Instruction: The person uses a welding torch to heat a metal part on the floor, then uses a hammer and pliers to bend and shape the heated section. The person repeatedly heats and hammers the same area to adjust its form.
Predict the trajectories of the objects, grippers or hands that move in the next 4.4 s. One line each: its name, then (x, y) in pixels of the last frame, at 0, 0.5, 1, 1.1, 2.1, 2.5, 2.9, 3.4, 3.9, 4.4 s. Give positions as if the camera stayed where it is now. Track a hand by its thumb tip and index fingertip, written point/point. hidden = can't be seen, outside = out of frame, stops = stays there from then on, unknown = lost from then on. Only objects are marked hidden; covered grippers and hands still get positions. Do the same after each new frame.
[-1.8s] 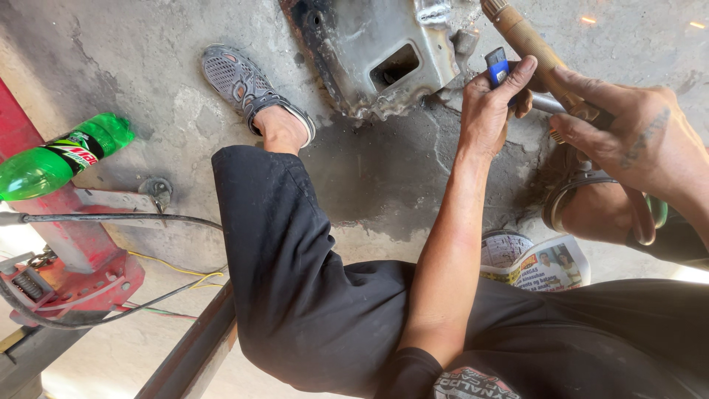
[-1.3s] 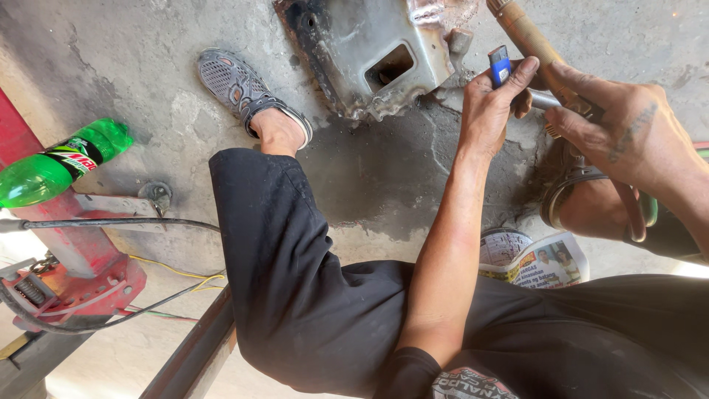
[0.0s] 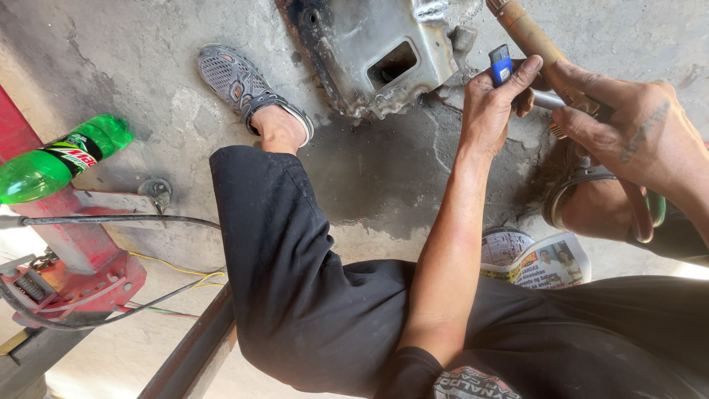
brass welding torch: (545, 57) (546, 57) (545, 57) (545, 56) (543, 60) (544, 70) stops
left hand: (531, 63)/(536, 75) (533, 63)/(538, 74) (530, 65)/(537, 76) (530, 64)/(537, 76) (527, 63)/(533, 76) (530, 71)/(534, 93) stops
right hand: (559, 120)/(568, 66) (562, 119)/(568, 65) (559, 120)/(564, 64) (560, 123)/(566, 67) (553, 121)/(557, 64) (559, 137)/(562, 83) stops

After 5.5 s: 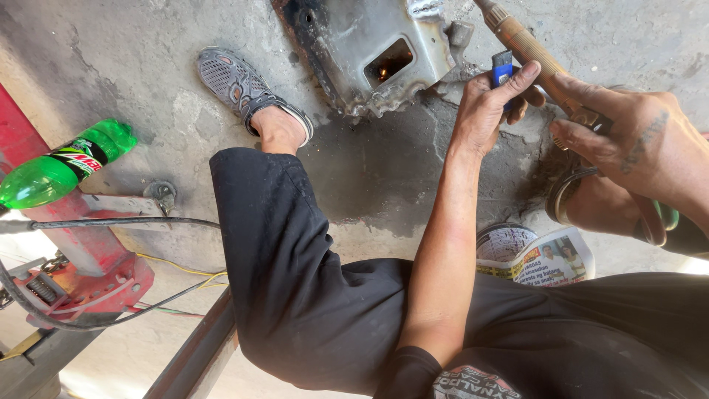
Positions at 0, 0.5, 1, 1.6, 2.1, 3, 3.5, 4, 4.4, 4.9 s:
brass welding torch: (544, 68) (544, 66) (551, 54) (597, 33) (692, 8) outside outside outside stops
blue lighter: (502, 72) (501, 71) (507, 66) (536, 60) (596, 78) (595, 18) outside stops
ball-peen hammer with steel handle: (543, 106) (543, 106) (543, 106) (543, 106) (543, 106) (543, 106) (533, 111) (536, 135) (438, 61) (468, 123)
curved gray sheet-metal panel: (370, 43) (370, 43) (370, 43) (370, 43) (370, 43) (370, 43) (382, 61) (328, 77) (324, 74) (340, 78)
left hand: (530, 69)/(533, 92) (528, 68)/(533, 88) (536, 65)/(541, 78) (555, 68)/(565, 87) (646, 92)/(644, 82) (617, 42)/(583, 1) (411, 81)/(418, 76) (394, 74)/(396, 69) (392, 82)/(398, 79) (399, 70)/(406, 70)
right hand: (559, 134)/(561, 77) (556, 135)/(559, 76) (558, 120)/(566, 60) (594, 97)/(615, 28) (691, 86)/(703, 22) (694, 27)/outside (536, 107)/(536, 70) (592, 109)/(609, 109) (494, 28)/(511, 32) (520, 53)/(543, 75)

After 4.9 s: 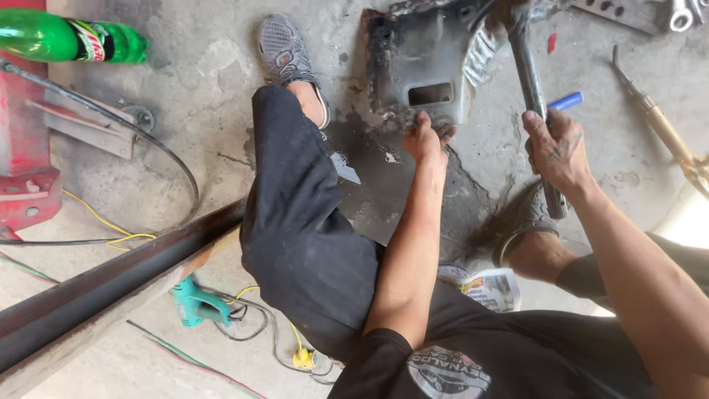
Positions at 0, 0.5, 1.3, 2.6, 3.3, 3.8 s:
ball-peen hammer with steel handle: (531, 89) (569, 61) (534, 153) (611, 76) (522, 149) (555, 144)
curved gray sheet-metal panel: (432, 53) (442, 48) (483, 60) (475, 46) (489, 24) (501, 28)
left hand: (421, 104)/(424, 109) (419, 113)/(422, 119) (420, 116)/(425, 117) (420, 114)/(425, 115) (407, 99)/(411, 101) (408, 107)/(414, 111)
right hand: (524, 110)/(529, 134) (536, 97)/(542, 96) (512, 174)/(515, 193) (557, 131)/(556, 136) (507, 166)/(506, 186) (543, 171)/(553, 175)

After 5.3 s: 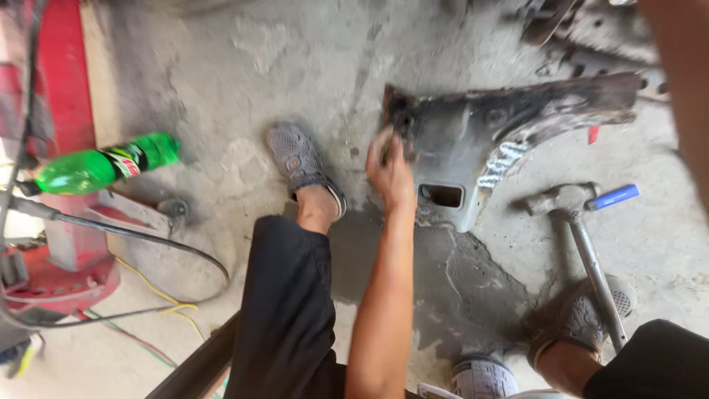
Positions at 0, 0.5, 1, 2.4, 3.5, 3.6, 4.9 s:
curved gray sheet-metal panel: (471, 139) (469, 149) (468, 146) (447, 135) (448, 148) stops
left hand: (394, 138)/(391, 129) (385, 214)/(395, 214) (397, 207)/(405, 209) (398, 185)/(392, 188) unknown

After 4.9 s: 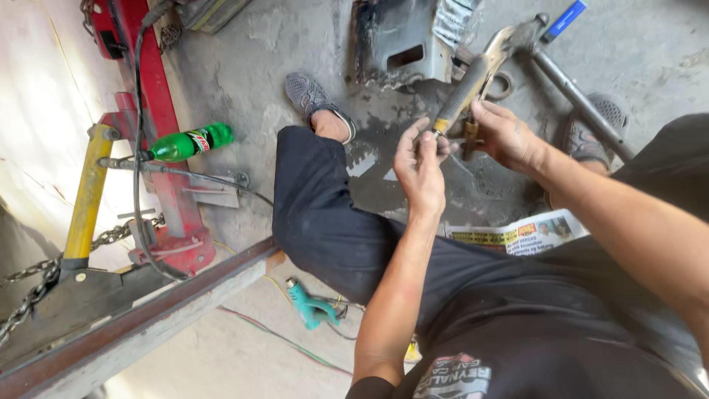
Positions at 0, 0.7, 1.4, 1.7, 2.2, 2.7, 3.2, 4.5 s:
ball-peen hammer with steel handle: (568, 89) (568, 89) (568, 89) (568, 89) (568, 89) (565, 81) (547, 85) (528, 59)
locking pliers with yellow handles: (479, 80) (452, 136) (451, 120) (448, 119) (454, 119) (453, 120) (455, 127) (460, 126)
left hand: (425, 135)/(425, 120) (457, 150)/(466, 161) (458, 124)/(469, 132) (447, 114)/(463, 115) (448, 123)/(469, 113) (457, 127)/(471, 119) (464, 129)/(474, 125) (464, 130)/(481, 117)
right hand: (475, 106)/(453, 114) (473, 139)/(462, 141) (459, 110)/(446, 117) (459, 114)/(449, 121) (475, 106)/(479, 88) (579, 100)/(584, 94) (534, 94)/(541, 98) (532, 90)/(540, 67)

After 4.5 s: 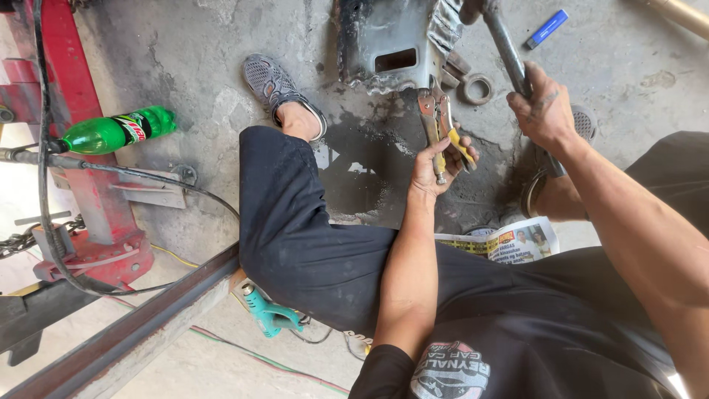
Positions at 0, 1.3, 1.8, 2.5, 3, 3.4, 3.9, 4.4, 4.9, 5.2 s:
ball-peen hammer with steel handle: (513, 64) (490, 40) (513, 30) outside (491, 23) (508, 30) (502, 89) (502, 60) (494, 41) (475, 27)
curved gray sheet-metal panel: (399, 31) (393, 25) (398, 24) (393, 25) (393, 25) (392, 28) (395, 35) (395, 27) (387, 22) (381, 20)
locking pliers with yellow handles: (442, 127) (445, 132) (446, 123) (435, 124) (437, 129) (427, 132) (417, 145) (427, 127) (417, 123) (420, 118)
left hand: (447, 132)/(463, 120) (452, 133)/(466, 129) (446, 124)/(460, 125) (432, 130)/(447, 116) (436, 133)/(450, 129) (426, 138)/(437, 125) (418, 153)/(427, 148) (424, 142)/(441, 129) (411, 122)/(432, 120) (412, 120)/(437, 112)
right hand: (514, 96)/(521, 73) (506, 69)/(513, 38) (527, 77)/(533, 52) (519, 30)/outside (508, 66)/(515, 49) (520, 76)/(530, 68) (510, 129)/(522, 117) (517, 108)/(526, 102) (510, 87)/(518, 75) (497, 64)/(506, 51)

